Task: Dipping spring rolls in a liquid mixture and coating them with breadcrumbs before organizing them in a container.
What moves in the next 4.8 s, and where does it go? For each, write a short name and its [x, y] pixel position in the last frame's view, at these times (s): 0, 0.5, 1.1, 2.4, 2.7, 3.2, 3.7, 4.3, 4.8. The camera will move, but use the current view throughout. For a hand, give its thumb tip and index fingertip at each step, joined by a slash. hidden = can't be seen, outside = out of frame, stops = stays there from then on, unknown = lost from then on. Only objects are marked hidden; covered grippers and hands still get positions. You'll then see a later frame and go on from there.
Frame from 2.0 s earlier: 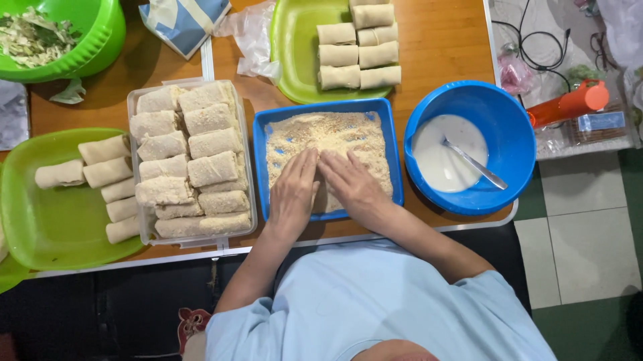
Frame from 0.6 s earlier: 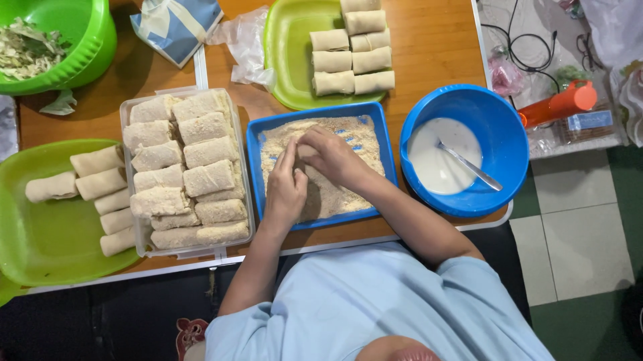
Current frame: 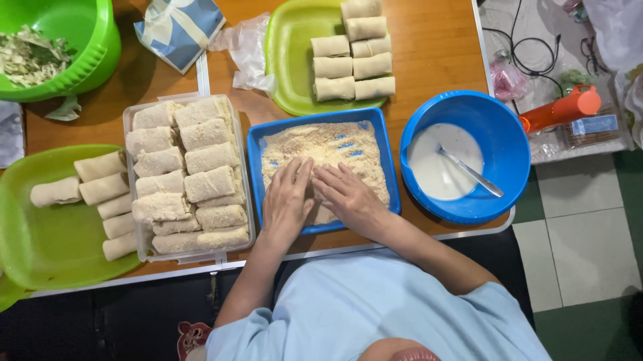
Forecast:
breadcrumb-coated spring roll: hidden [322, 174] [315, 176] [319, 166] [326, 160] [319, 161] hidden hidden [329, 159]
left hand: [311, 203]/[310, 160] [314, 222]/[294, 167] [301, 189]/[296, 162] [309, 204]/[295, 160] [309, 199]/[297, 174] [304, 173]/[308, 148] [315, 187]/[323, 153] [327, 195]/[316, 154] [316, 210]/[300, 166]
right hand: [323, 202]/[314, 179] [346, 216]/[337, 195] [322, 194]/[316, 185] [336, 183]/[327, 162] [329, 209]/[318, 184] [331, 172]/[321, 161] [339, 183]/[332, 152] [329, 188]/[327, 151] [337, 208]/[332, 184]

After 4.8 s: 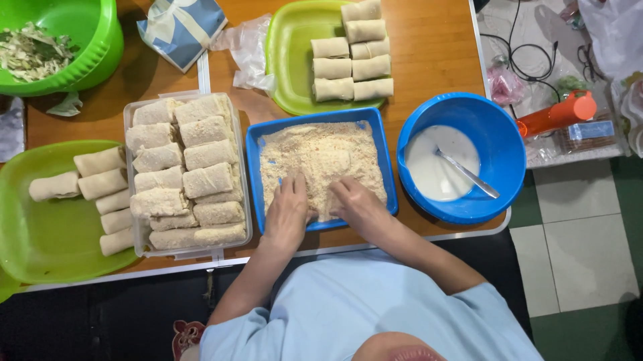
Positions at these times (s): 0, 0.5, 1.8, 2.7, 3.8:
left hand: [313, 214]/[298, 170] [309, 182]/[315, 167] [303, 208]/[298, 177] [314, 189]/[320, 158] [308, 206]/[303, 177]
right hand: [335, 213]/[330, 189] [334, 180]/[324, 169] [339, 215]/[336, 188] [334, 190]/[330, 157] [346, 201]/[342, 196]

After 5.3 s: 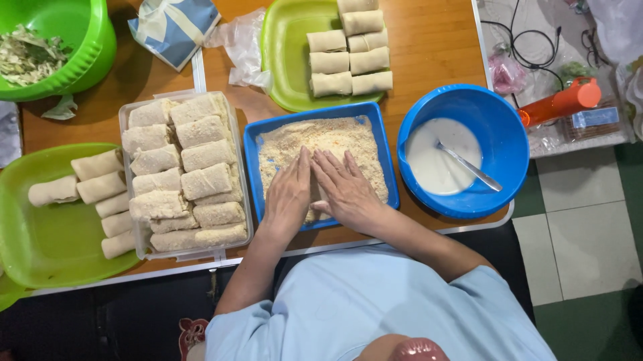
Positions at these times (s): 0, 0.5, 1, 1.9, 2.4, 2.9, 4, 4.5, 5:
breadcrumb-coated spring roll: hidden hidden hidden hidden [326, 159] [329, 160] [329, 156] [332, 163] [325, 174]
left hand: [301, 179]/[300, 145] [300, 183]/[297, 146] [312, 204]/[306, 163] [300, 177]/[299, 140] [322, 186]/[313, 149] [321, 207]/[301, 159] [321, 175]/[314, 140] [323, 184]/[324, 141] [322, 189]/[319, 161]
right hand: [314, 209]/[313, 160] [317, 212]/[310, 167] [339, 199]/[326, 189] [318, 193]/[310, 154] [328, 190]/[336, 147] [341, 201]/[350, 161] [337, 174]/[340, 139] [335, 182]/[334, 148] [334, 194]/[325, 164]

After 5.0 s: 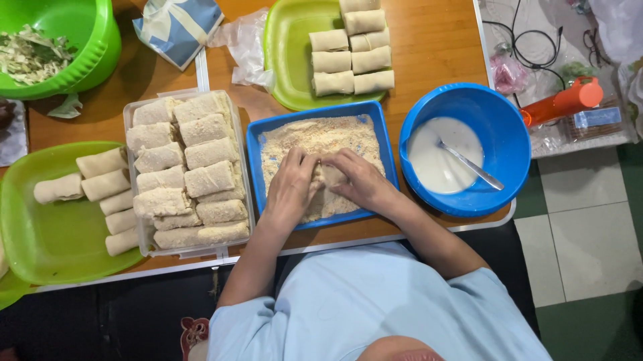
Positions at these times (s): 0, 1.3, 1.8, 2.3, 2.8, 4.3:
breadcrumb-coated spring roll: [323, 170] [324, 159] [316, 163] [322, 161] [318, 166] [336, 159]
left hand: [320, 186]/[318, 158] [311, 175]/[308, 152] [310, 178]/[303, 148] [310, 201]/[299, 170] [297, 171]/[297, 153] [300, 177]/[313, 143]
right hand: [332, 190]/[323, 161] [342, 177]/[335, 170] [328, 180]/[312, 158] [356, 186]/[351, 164] [326, 173]/[315, 160] [337, 184]/[327, 177]

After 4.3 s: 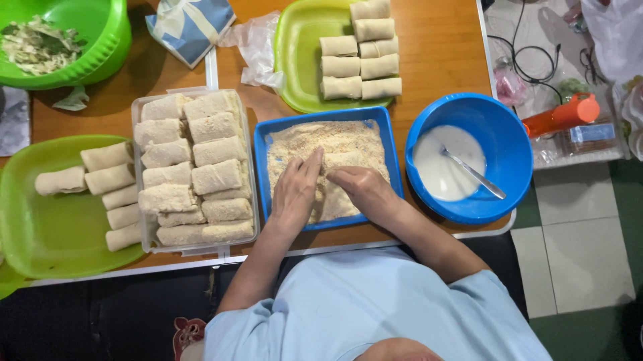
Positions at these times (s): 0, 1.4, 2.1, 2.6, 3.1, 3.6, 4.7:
breadcrumb-coated spring roll: [340, 161] [332, 154] [338, 156] [328, 158] [329, 166] [335, 151] [326, 158]
left hand: [303, 178]/[318, 145] [305, 169]/[310, 152] [314, 193]/[301, 152] [309, 175]/[306, 151] [323, 182]/[317, 151] [315, 205]/[308, 153] [322, 178]/[314, 139]
right hand: [341, 186]/[331, 179] [348, 175]/[331, 165] [359, 197]/[357, 176] [336, 168]/[330, 158] [339, 178]/[329, 152] [341, 201]/[334, 171] [333, 174]/[329, 141]

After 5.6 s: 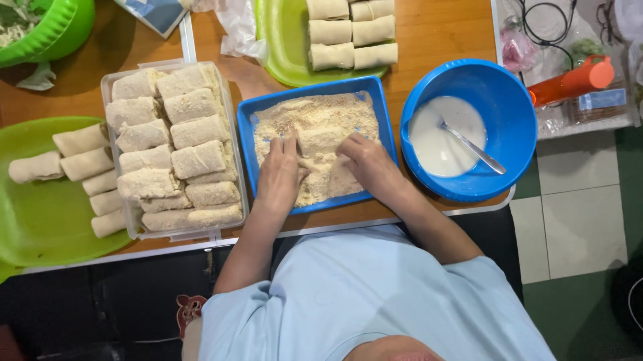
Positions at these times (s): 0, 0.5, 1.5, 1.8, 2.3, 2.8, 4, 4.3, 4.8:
left hand: [307, 173]/[296, 139] [308, 164]/[297, 127] [309, 178]/[295, 132] [309, 177]/[299, 134] [314, 159]/[307, 129] [316, 179]/[287, 134] [316, 170]/[301, 130] [316, 174]/[297, 129] [295, 169]/[292, 155]
right hand: [345, 162]/[339, 153] [323, 154]/[315, 123] [319, 159]/[320, 140] [323, 163]/[323, 144] [327, 163]/[326, 140] [340, 187]/[329, 180] [341, 195]/[325, 180] [347, 179]/[343, 177] [328, 162]/[320, 133]

